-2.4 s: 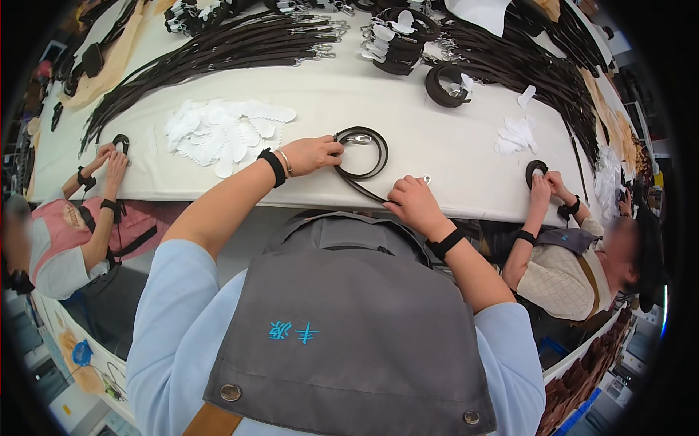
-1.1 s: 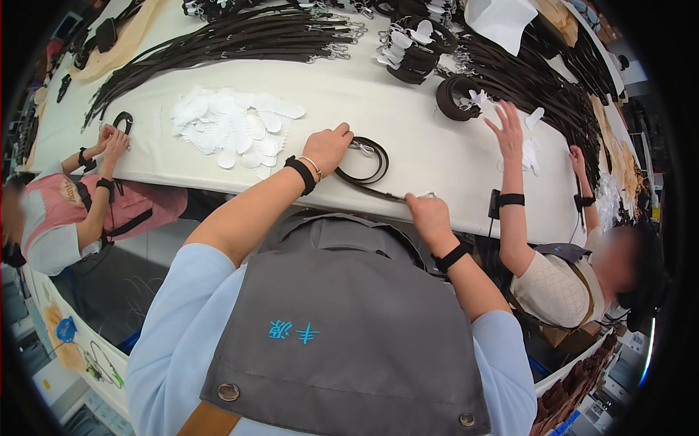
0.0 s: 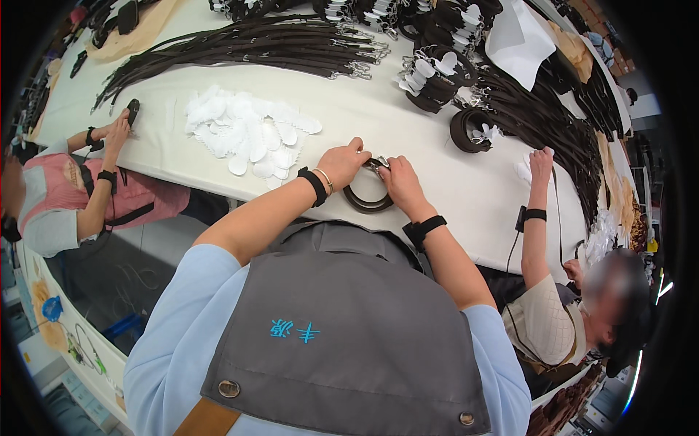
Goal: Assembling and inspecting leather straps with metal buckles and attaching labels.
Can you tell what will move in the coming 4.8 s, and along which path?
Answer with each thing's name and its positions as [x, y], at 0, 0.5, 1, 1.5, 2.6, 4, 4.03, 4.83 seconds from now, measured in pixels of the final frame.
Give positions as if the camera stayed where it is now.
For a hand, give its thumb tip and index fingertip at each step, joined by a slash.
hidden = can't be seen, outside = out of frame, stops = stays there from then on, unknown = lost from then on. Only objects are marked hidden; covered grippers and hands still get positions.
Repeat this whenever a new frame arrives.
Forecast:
dark brown leather strap with metal clasps: [369, 187] [369, 186] [363, 190] [385, 189] [197, 195] [117, 195] [108, 194] [287, 103]
left hand: [357, 163]/[366, 157] [352, 167]/[361, 148] [345, 171]/[363, 157] [361, 165]/[381, 145] [67, 282]/[65, 256] [172, 276]/[168, 254] [170, 274]/[164, 249] [286, 209]/[310, 197]
right hand: [380, 173]/[388, 165] [380, 177]/[386, 164] [378, 183]/[378, 168] [419, 185]/[390, 190] [421, 150]/[426, 160] [126, 415]/[63, 300] [119, 420]/[61, 295] unknown

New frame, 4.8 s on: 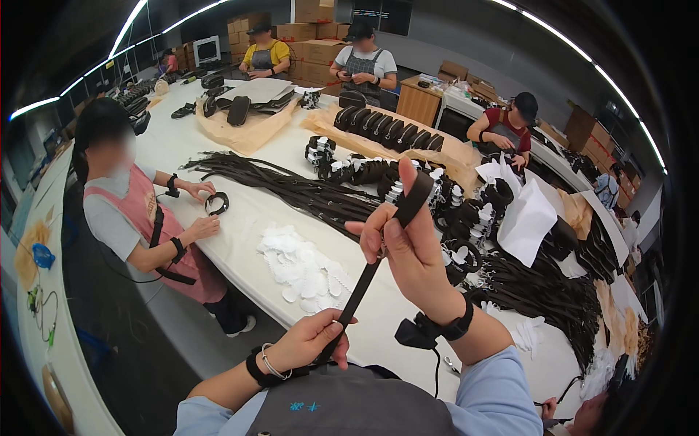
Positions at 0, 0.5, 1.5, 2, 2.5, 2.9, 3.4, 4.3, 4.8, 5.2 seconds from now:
dark brown leather strap with metal clasps: [371, 270] [346, 289] [356, 345] [352, 353] [351, 361] [352, 362] [353, 355] stops
left hand: [340, 326]/[354, 326] [333, 326]/[338, 325] [341, 343]/[347, 339] [340, 360]/[360, 344] [338, 368]/[350, 360] [343, 372]/[351, 361] [346, 367]/[351, 359] [348, 359]/[358, 349] stops
right hand: [383, 231]/[390, 167] [357, 307]/[321, 306] [367, 363]/[377, 356] [367, 371]/[373, 365] [371, 373]/[371, 378] [370, 375]/[373, 377] [371, 369]/[372, 373] [371, 358]/[369, 371] stops

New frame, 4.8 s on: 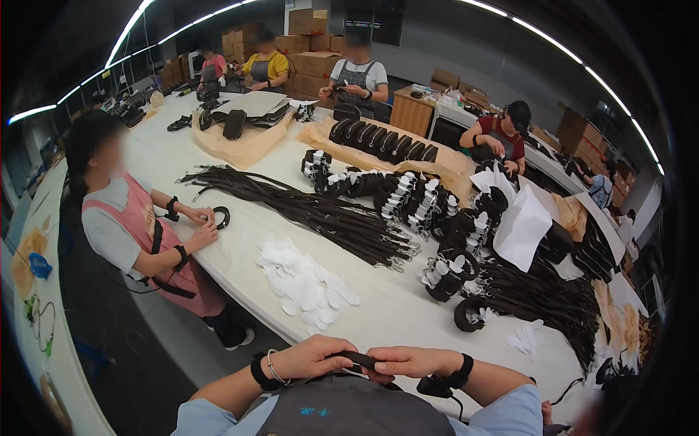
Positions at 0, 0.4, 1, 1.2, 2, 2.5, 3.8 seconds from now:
dark brown leather strap with metal clasps: [356, 360] [357, 361] [358, 363] [358, 360] [379, 305] [424, 285] [387, 370]
left hand: [350, 366]/[357, 360] [349, 365]/[356, 360] [351, 366]/[366, 359] [351, 365]/[361, 360] [358, 333]/[369, 329] [365, 342]/[376, 346] [361, 369]/[370, 370]
right hand: [376, 367]/[366, 379] [375, 369]/[367, 380] [376, 361]/[374, 380] [374, 364]/[371, 378] [427, 297]/[387, 296] [446, 267]/[458, 220] [398, 379]/[410, 382]

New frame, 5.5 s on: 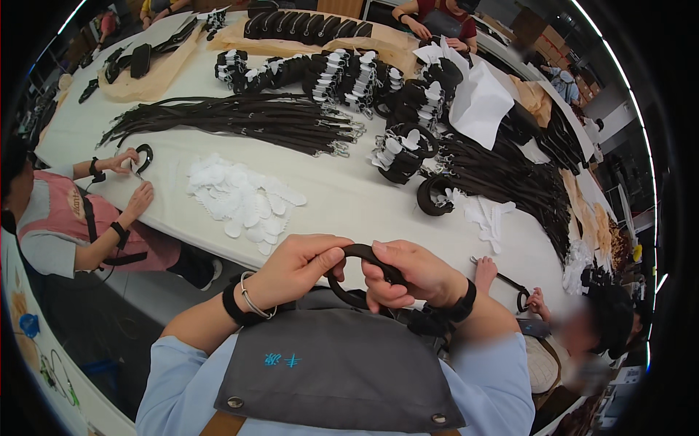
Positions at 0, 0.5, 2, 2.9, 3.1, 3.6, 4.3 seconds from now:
dark brown leather strap with metal clasps: [364, 270] [380, 228] [394, 169] [368, 232] [355, 257] [377, 251] [368, 258]
left hand: [342, 255]/[356, 249] [332, 243]/[340, 203] [356, 225]/[366, 245] [318, 269]/[326, 256] [321, 258]/[332, 247] [365, 214]/[381, 233] [364, 218]/[374, 237]
right hand: [375, 239]/[380, 278] [428, 181]/[411, 221] [382, 162]/[383, 154] [357, 270]/[373, 251] [358, 287]/[370, 278] [413, 220]/[398, 244] [405, 220]/[397, 251]

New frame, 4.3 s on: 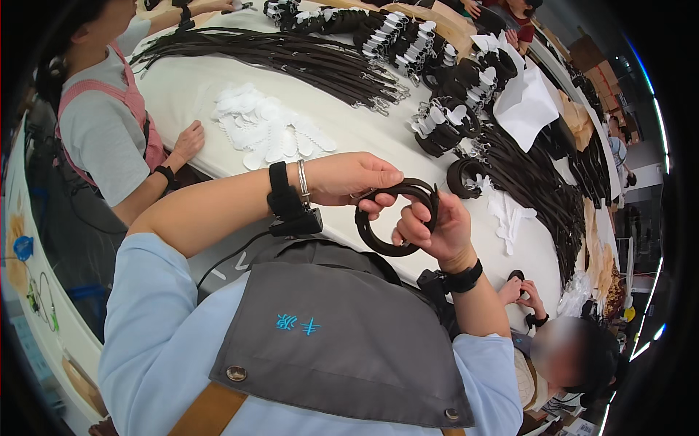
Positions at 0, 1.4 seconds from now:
left hand: [401, 172]/[406, 196] [386, 200]/[398, 202]
right hand: [441, 187]/[427, 215] [427, 198]/[417, 220]

